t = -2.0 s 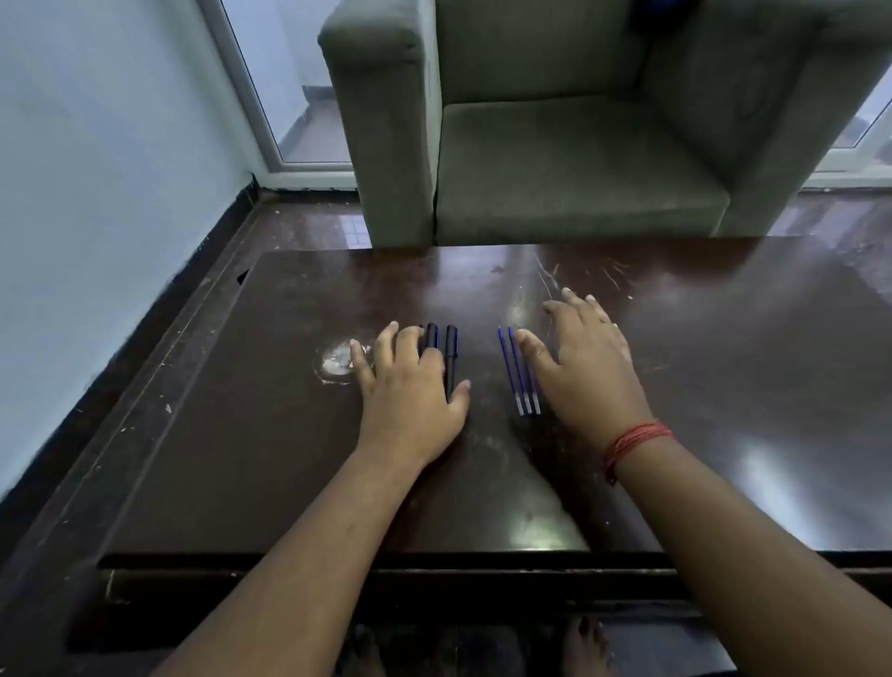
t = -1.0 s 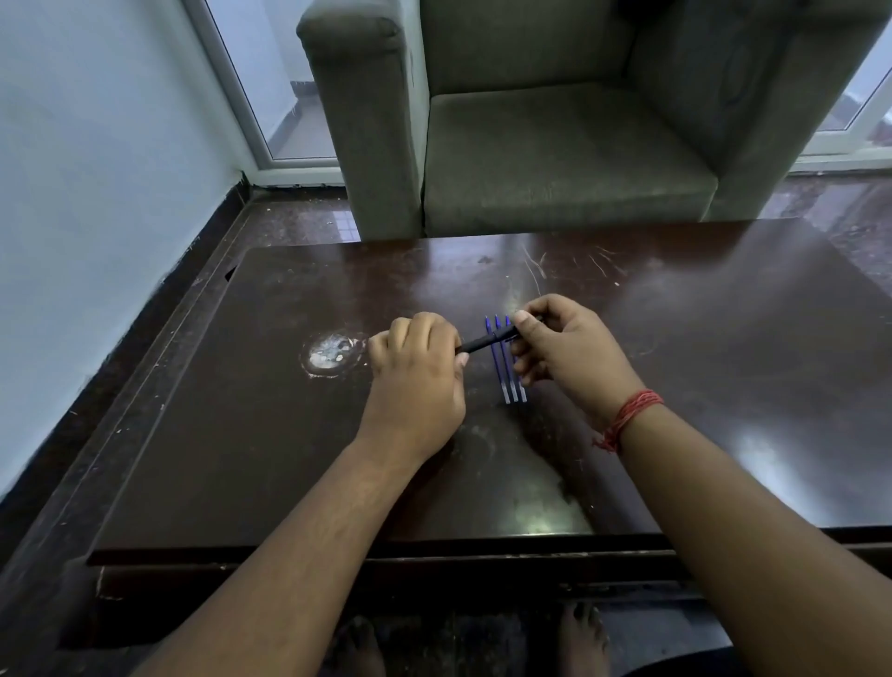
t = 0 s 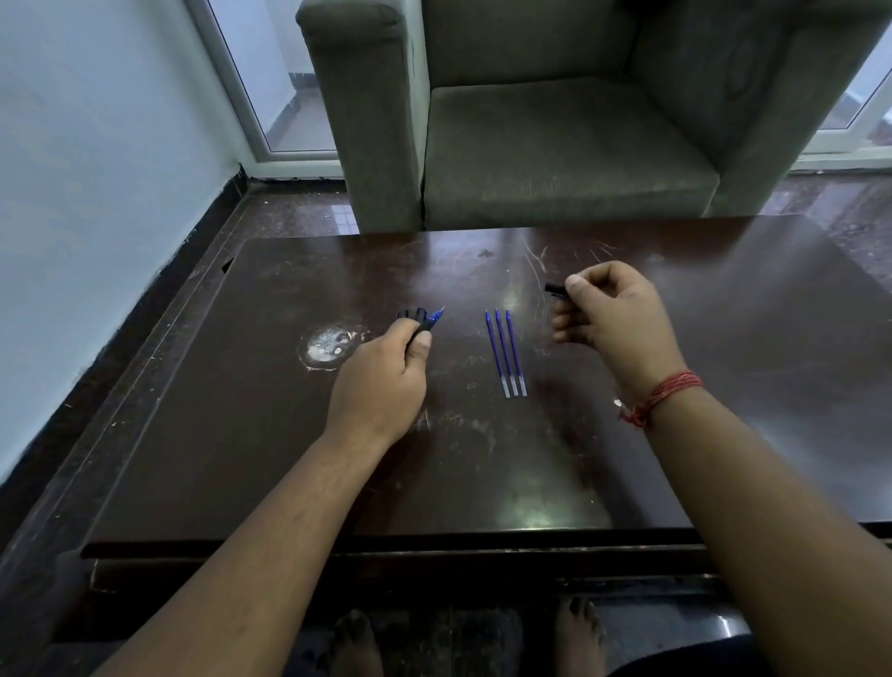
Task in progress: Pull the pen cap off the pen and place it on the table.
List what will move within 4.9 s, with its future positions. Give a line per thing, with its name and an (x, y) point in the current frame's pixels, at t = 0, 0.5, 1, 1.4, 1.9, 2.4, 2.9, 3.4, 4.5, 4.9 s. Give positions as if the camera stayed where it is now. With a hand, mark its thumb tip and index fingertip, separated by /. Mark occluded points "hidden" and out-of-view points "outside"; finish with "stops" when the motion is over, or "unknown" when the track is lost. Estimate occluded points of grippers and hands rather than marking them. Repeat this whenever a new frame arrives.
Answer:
black pen body: (422, 327) (391, 326) (399, 328) (406, 335) (439, 359) (435, 349) (435, 352) (429, 349) (415, 345) (392, 330)
black pen cap: (557, 290) (455, 366) (455, 374) stops
black pen grip section with blue tip: (433, 318) (399, 312) (408, 316) (416, 321) (453, 357) (446, 346) (448, 348) (451, 341) (475, 324) (486, 328)
blue ink cartridge: hidden hidden hidden hidden hidden hidden hidden hidden (439, 337) (410, 316)
left hand: (423, 331)/(420, 353) (391, 326)/(391, 346) (394, 330)/(395, 348) (401, 338)/(404, 355) (442, 364)/(439, 355) (438, 349)/(433, 370) (434, 355)/(435, 366) (425, 350)/(426, 366) (412, 343)/(423, 348) (386, 329)/(402, 322)
right hand: (573, 281)/(575, 290) (457, 364)/(470, 362) (446, 354)/(464, 354) (526, 320)/(533, 328) (455, 334)/(463, 366) (452, 338)/(452, 344) (461, 338)/(459, 340) (460, 343)/(451, 333) (490, 320)/(483, 320) (499, 332)/(506, 332)

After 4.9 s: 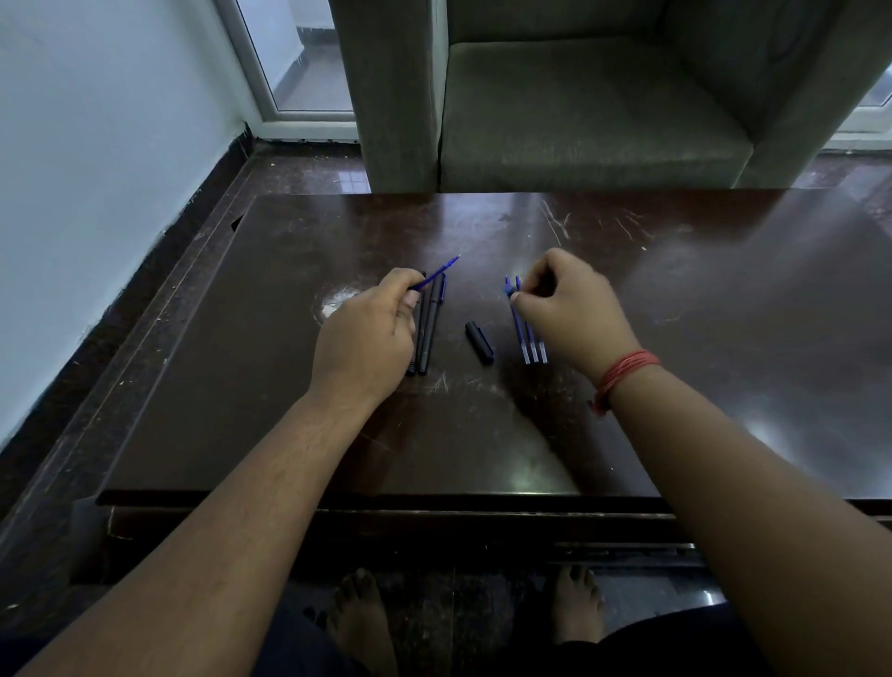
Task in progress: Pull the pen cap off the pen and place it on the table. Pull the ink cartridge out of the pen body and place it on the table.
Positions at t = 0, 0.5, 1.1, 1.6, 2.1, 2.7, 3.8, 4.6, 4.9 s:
black pen body: (414, 289) (419, 295) (438, 299) (450, 302) (446, 298) (408, 294) (391, 298) stops
black pen grip section with blue tip: (511, 290) (483, 327) (493, 338) stops
blue ink cartridge: (433, 275) (437, 284) (462, 292) (484, 286) (491, 268) (601, 279) (660, 331) (660, 319) (659, 312)
left hand: (408, 287)/(424, 281) (411, 293)/(426, 289) (431, 300)/(448, 298) (446, 304)/(459, 297) (443, 296)/(447, 308) (411, 291)/(421, 288) (391, 295)/(401, 297) (398, 297)/(407, 302) (401, 296)/(410, 301)
right hand: (524, 296)/(532, 296) (493, 315)/(500, 314) (479, 291)/(479, 297) (473, 285)/(470, 287) (514, 249)/(509, 255) (605, 241)/(595, 250) (635, 298)/(657, 302) (572, 281)/(594, 289) (540, 302)/(552, 309)

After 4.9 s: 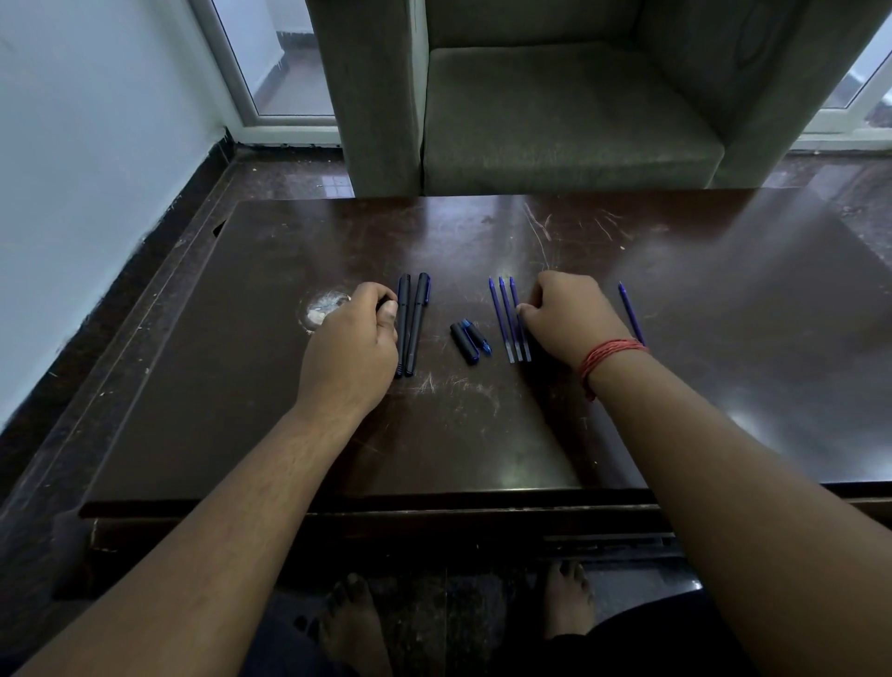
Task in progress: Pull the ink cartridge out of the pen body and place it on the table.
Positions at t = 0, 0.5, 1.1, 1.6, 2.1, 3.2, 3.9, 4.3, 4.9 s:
black pen body: (383, 300) (385, 301) (389, 303) (416, 308) (424, 312) (403, 302) (409, 309) (414, 313) (420, 315)
black pen grip section with blue tip: (477, 336) (477, 336) (477, 336) (477, 336) (477, 336) (481, 300) (485, 258) (481, 267) (477, 276)
blue ink cartridge: (521, 320) (524, 297) (535, 290) (515, 249) (480, 264) (423, 278) (433, 289) (440, 293) (443, 298)
left hand: (386, 298)/(396, 303) (388, 300)/(397, 306) (393, 302)/(402, 306) (419, 308)/(429, 317) (429, 316)/(435, 327) (405, 303)/(414, 315) (410, 310)/(418, 322) (412, 314)/(419, 328) (417, 317)/(425, 332)
right hand: (523, 302)/(535, 309) (538, 310)/(542, 314) (547, 305)/(560, 310) (501, 260)/(504, 250) (466, 279)/(468, 268) (495, 310)/(507, 315) (510, 253)/(504, 250) (505, 261)/(499, 256) (500, 269)/(491, 263)

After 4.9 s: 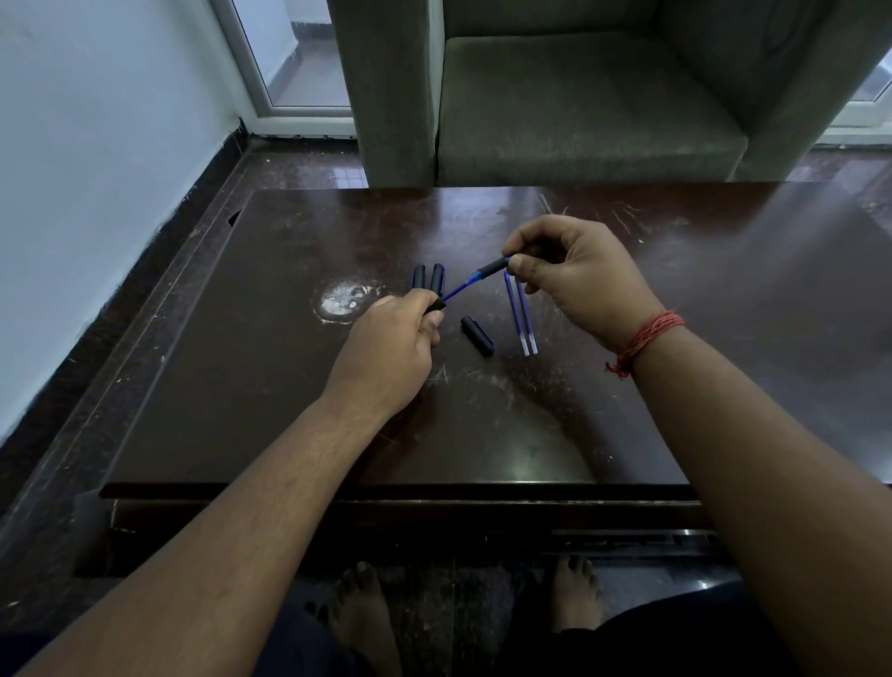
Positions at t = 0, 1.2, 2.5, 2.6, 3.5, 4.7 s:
black pen grip section with blue tip: (493, 267) (468, 300) (472, 301) (463, 306) stops
right hand: (517, 260)/(508, 253) (485, 283)/(478, 294) (477, 307)/(469, 294) (471, 295)/(475, 304) (467, 291)/(479, 299) (466, 292)/(474, 292)

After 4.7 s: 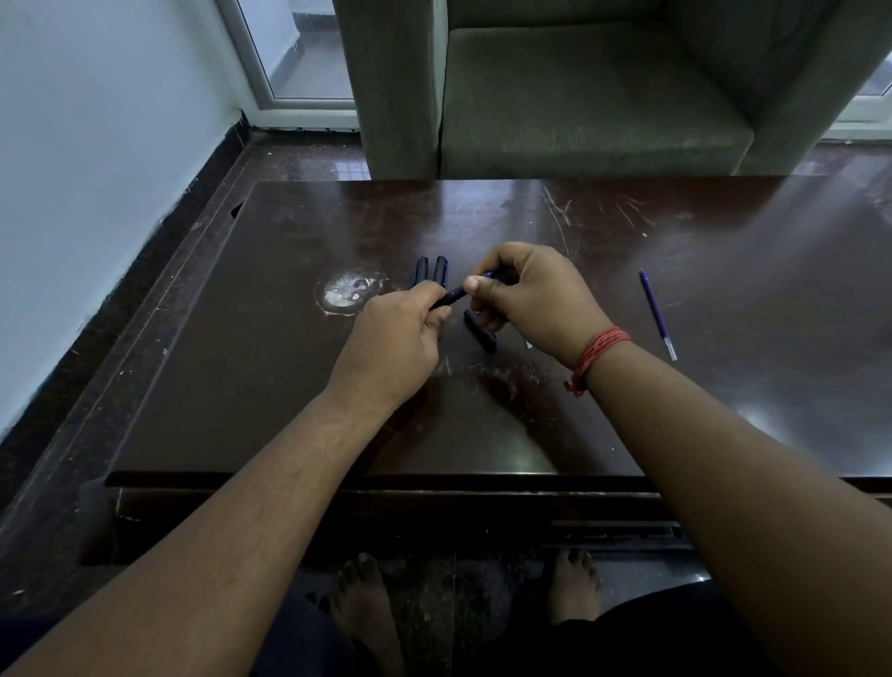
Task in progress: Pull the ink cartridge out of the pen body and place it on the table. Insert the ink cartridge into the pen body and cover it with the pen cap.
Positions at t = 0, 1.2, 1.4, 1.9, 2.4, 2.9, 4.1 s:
black pen body: (442, 302) (428, 294) (433, 296) (441, 299) (440, 301) (443, 288) (620, 315)
black pen cap: (479, 331) (504, 256) (501, 257) (476, 276) (466, 281) (469, 257) (610, 259)
left hand: (441, 304)/(443, 314) (425, 296)/(429, 313) (430, 298)/(431, 318) (439, 303)/(442, 318) (437, 306)/(439, 317) (441, 298)/(445, 317) (430, 298)/(412, 276)
right hand: (469, 283)/(477, 283) (525, 246)/(514, 247) (522, 245)/(509, 247) (496, 262)/(499, 255) (477, 266)/(493, 267) (454, 273)/(481, 243) (615, 275)/(617, 256)

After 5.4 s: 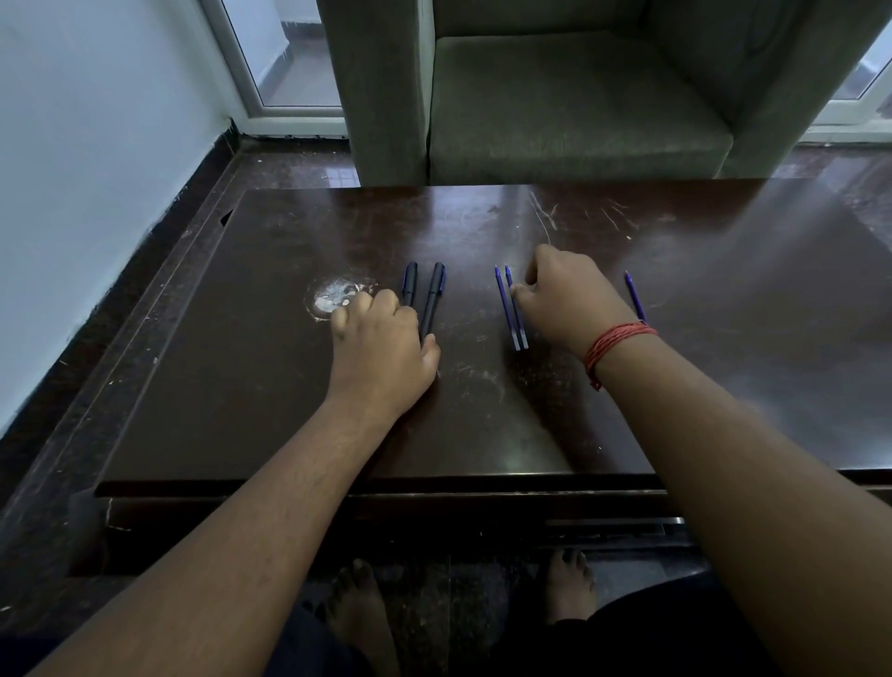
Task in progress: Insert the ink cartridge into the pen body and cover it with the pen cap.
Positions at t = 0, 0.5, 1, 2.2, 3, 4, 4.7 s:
black pen body: (428, 320) (468, 300) (454, 298) (397, 280) (364, 285) (427, 303) (435, 307)
black pen cap: (438, 279) (505, 247) (484, 278) hidden (450, 334) stops
left hand: (430, 335)/(407, 345) (456, 326)/(436, 330) (448, 316)/(451, 296) (407, 280)/(405, 313) (392, 278)/(390, 308) (440, 299)/(423, 321) (439, 303)/(422, 319)
right hand: (516, 279)/(531, 273) (509, 242)/(509, 255) (470, 274)/(474, 279) (466, 311)/(482, 309) (466, 274)/(470, 280) (459, 279)/(458, 299) (472, 305)/(462, 293)

